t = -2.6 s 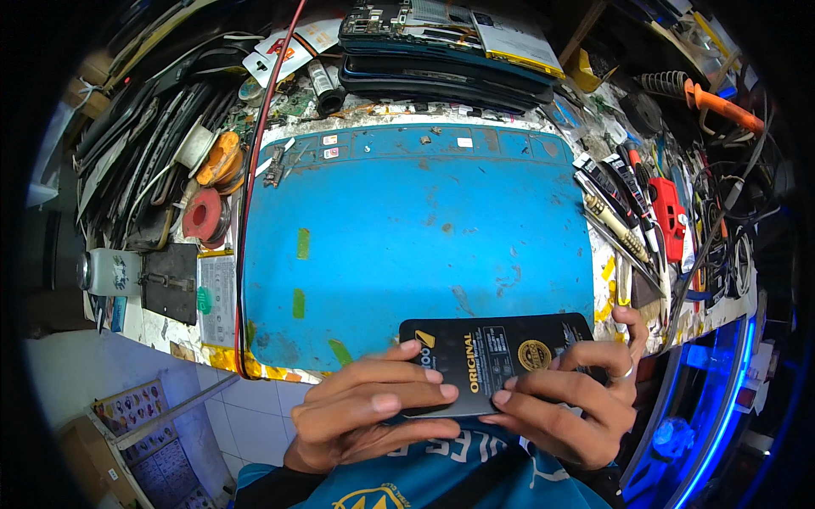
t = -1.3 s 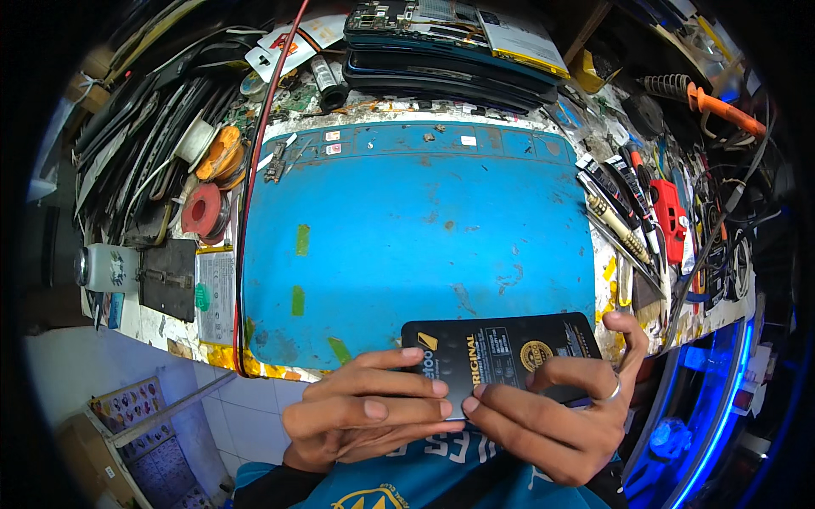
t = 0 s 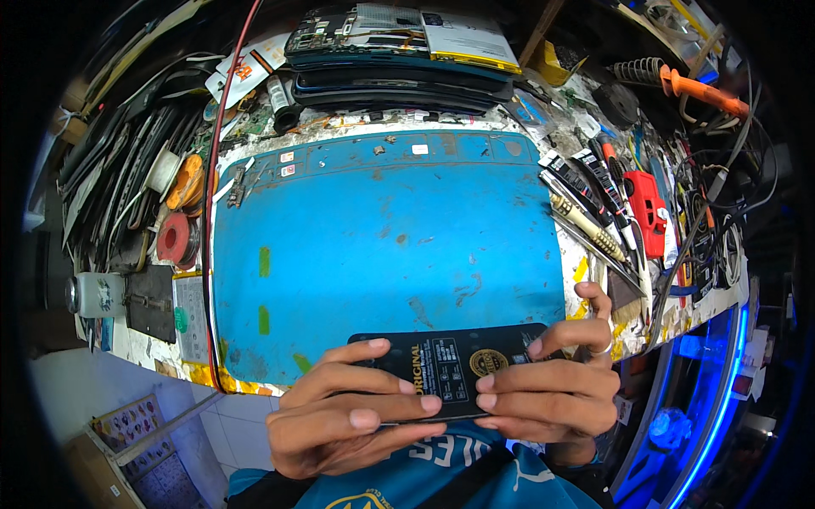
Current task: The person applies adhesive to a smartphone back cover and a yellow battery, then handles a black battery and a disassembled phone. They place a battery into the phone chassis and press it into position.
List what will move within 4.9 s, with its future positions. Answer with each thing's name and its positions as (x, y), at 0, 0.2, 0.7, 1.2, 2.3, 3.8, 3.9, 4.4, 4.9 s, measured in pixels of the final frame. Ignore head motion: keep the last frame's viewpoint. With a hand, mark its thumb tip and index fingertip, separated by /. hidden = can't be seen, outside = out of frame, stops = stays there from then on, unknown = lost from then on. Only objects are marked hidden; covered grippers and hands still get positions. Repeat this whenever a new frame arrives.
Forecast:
left hand: (435, 429)/(381, 404) (433, 432)/(369, 404) (417, 436)/(355, 405) (415, 444)/(352, 400) (414, 443)/(357, 400) (425, 431)/(368, 394) (424, 435)/(358, 395) (393, 433)/(317, 391) (390, 425)/(349, 404)
right hand: (479, 411)/(482, 398) (499, 408)/(508, 391) (504, 415)/(517, 394) (526, 416)/(538, 398) (519, 411)/(526, 393) (527, 417)/(546, 381) (528, 416)/(545, 381) (499, 414)/(515, 383) (467, 418)/(456, 409)

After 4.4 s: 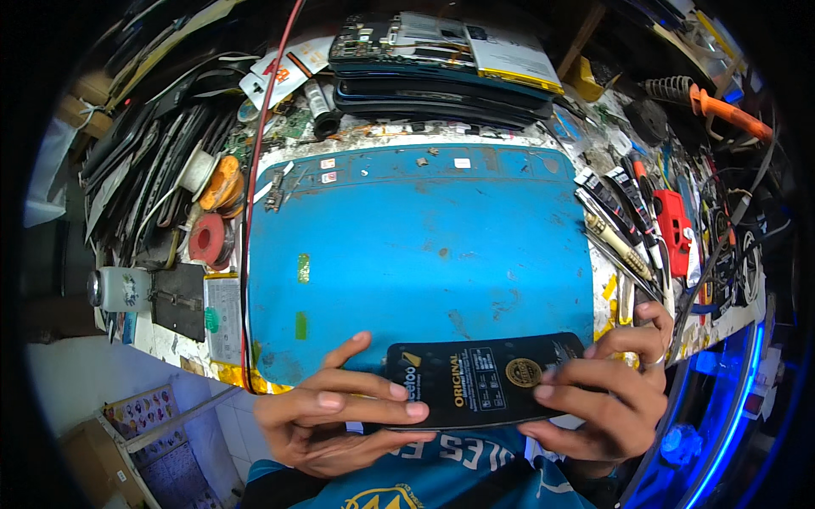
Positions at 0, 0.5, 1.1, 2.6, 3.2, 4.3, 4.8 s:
disassembled smartphone with black labelled screen: (490, 380) (490, 382) (478, 377) (482, 370) (470, 391) stops
left hand: (424, 439)/(360, 399) (422, 431)/(386, 411) (450, 399)/(340, 357) (431, 371)/(395, 317) (437, 440)/(377, 405) (426, 445)/(382, 413) (430, 446)/(395, 407)
right hand: (527, 424)/(544, 395) (496, 427)/(488, 418) (520, 379)/(503, 348) (549, 389)/(554, 339) (533, 429)/(549, 406) (521, 438)/(535, 427) (484, 448)/(497, 424)

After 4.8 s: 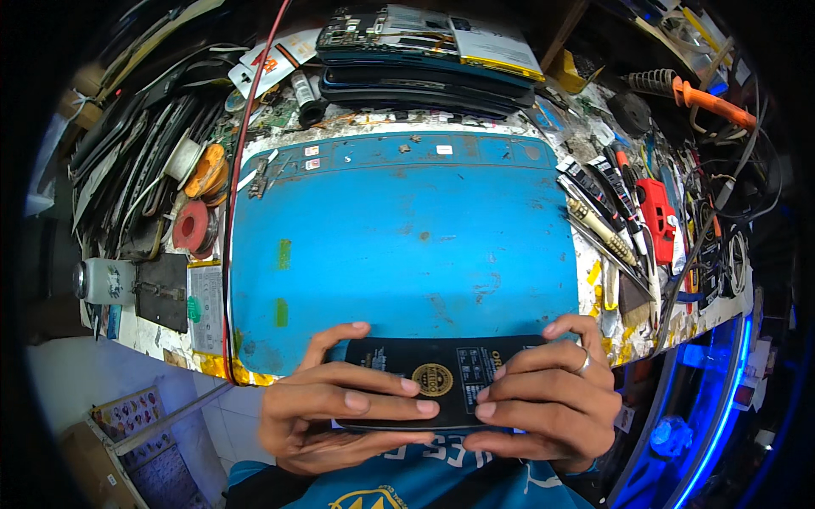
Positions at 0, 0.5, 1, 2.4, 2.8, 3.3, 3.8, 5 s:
left hand: (416, 436)/(377, 389) (388, 435)/(316, 386) (388, 437)/(312, 397) (375, 455)/(314, 419) (384, 444)/(352, 414) (391, 444)/(354, 414) (394, 450)/(306, 422) (380, 449)/(275, 419)
right hand: (472, 436)/(484, 409) (466, 426)/(471, 398) (440, 427)/(428, 420) (421, 431)/(415, 419) (445, 436)/(421, 425) (450, 437)/(445, 407) (459, 430)/(449, 410) (510, 420)/(517, 403)

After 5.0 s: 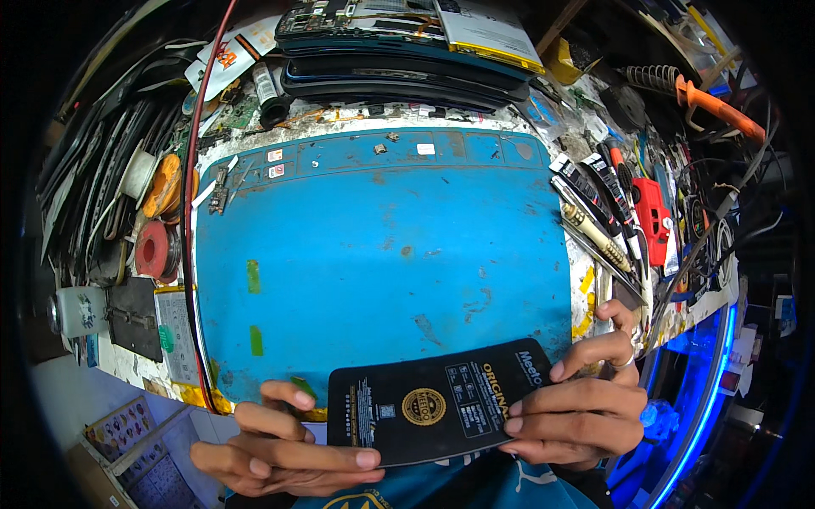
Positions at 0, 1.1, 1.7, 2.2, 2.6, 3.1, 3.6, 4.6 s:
disassembled smartphone with black labelled screen: (443, 403) (445, 396) (446, 392) (465, 419) (448, 467) (346, 396) (426, 263) (410, 327)
left hand: (372, 471)/(263, 455) (385, 461)/(274, 439) (383, 445)/(349, 423) (294, 456)/(300, 397) (364, 508)/(493, 378) (372, 485)/(335, 286) outside/(141, 129) (347, 383)/(331, 285)
right hand: (503, 438)/(511, 426) (530, 433)/(549, 406) (531, 420)/(550, 392) (570, 373)/(577, 327) (334, 496)/(366, 422) outside/(354, 174) (584, 357)/(700, 23) (481, 334)/(458, 288)

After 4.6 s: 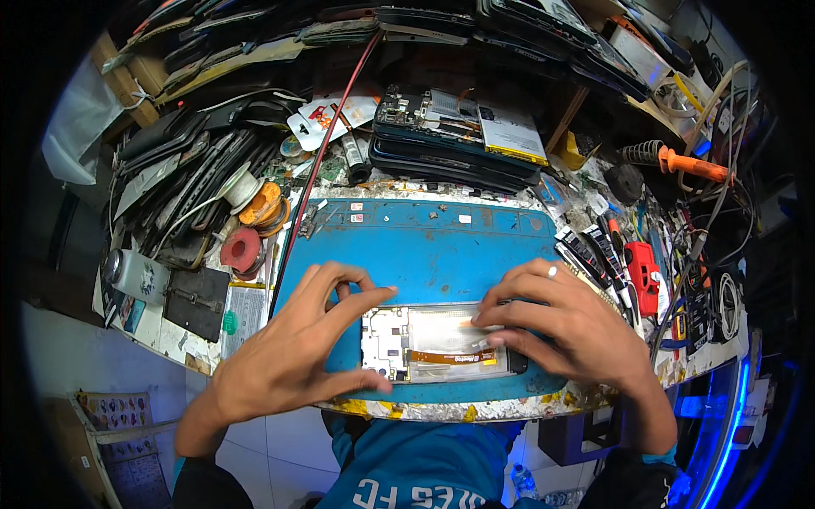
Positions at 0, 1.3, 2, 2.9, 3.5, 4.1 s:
left hand: (384, 383)/(389, 302) (409, 369)/(419, 316) (406, 370)/(413, 324) (416, 342)/(406, 327) (417, 344)/(408, 331) (419, 333)/(410, 326)
right hand: (495, 356)/(480, 318) (443, 350)/(448, 326) (448, 343)/(452, 325) (484, 336)/(475, 320) (483, 330)/(477, 314) (461, 372)/(438, 357)

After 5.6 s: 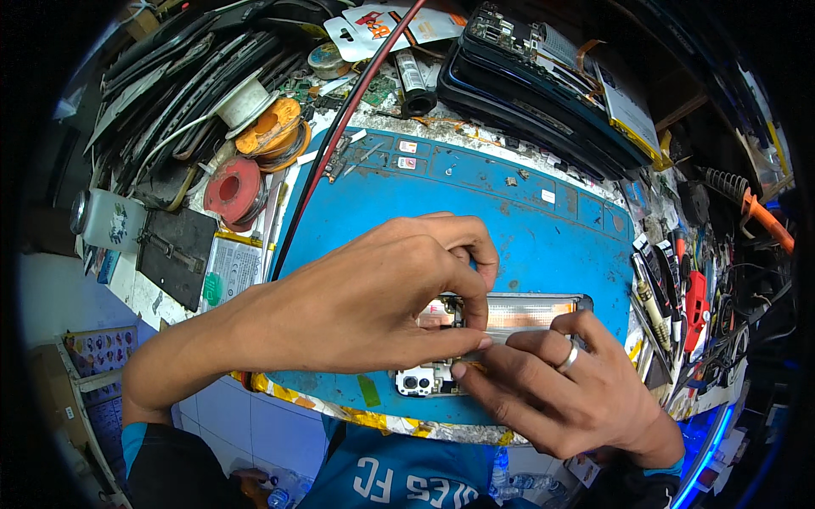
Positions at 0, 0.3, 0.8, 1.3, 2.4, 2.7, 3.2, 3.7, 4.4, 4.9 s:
left hand: (469, 344)/(469, 327) (467, 344)/(469, 328) (470, 345)/(470, 328) (471, 347)/(469, 326) (465, 359)/(467, 336) (466, 361)/(466, 336) (467, 357)/(463, 332) (465, 358)/(463, 330) (464, 350)/(460, 328) (468, 344)/(462, 319)
right hand: (500, 390)/(478, 366) (504, 394)/(473, 368) (502, 400)/(468, 375) (492, 404)/(484, 372) (496, 429)/(494, 397) (493, 432)/(502, 397) (508, 415)/(516, 383) (521, 423)/(540, 393) (499, 425)/(519, 372) (466, 441)/(495, 377)

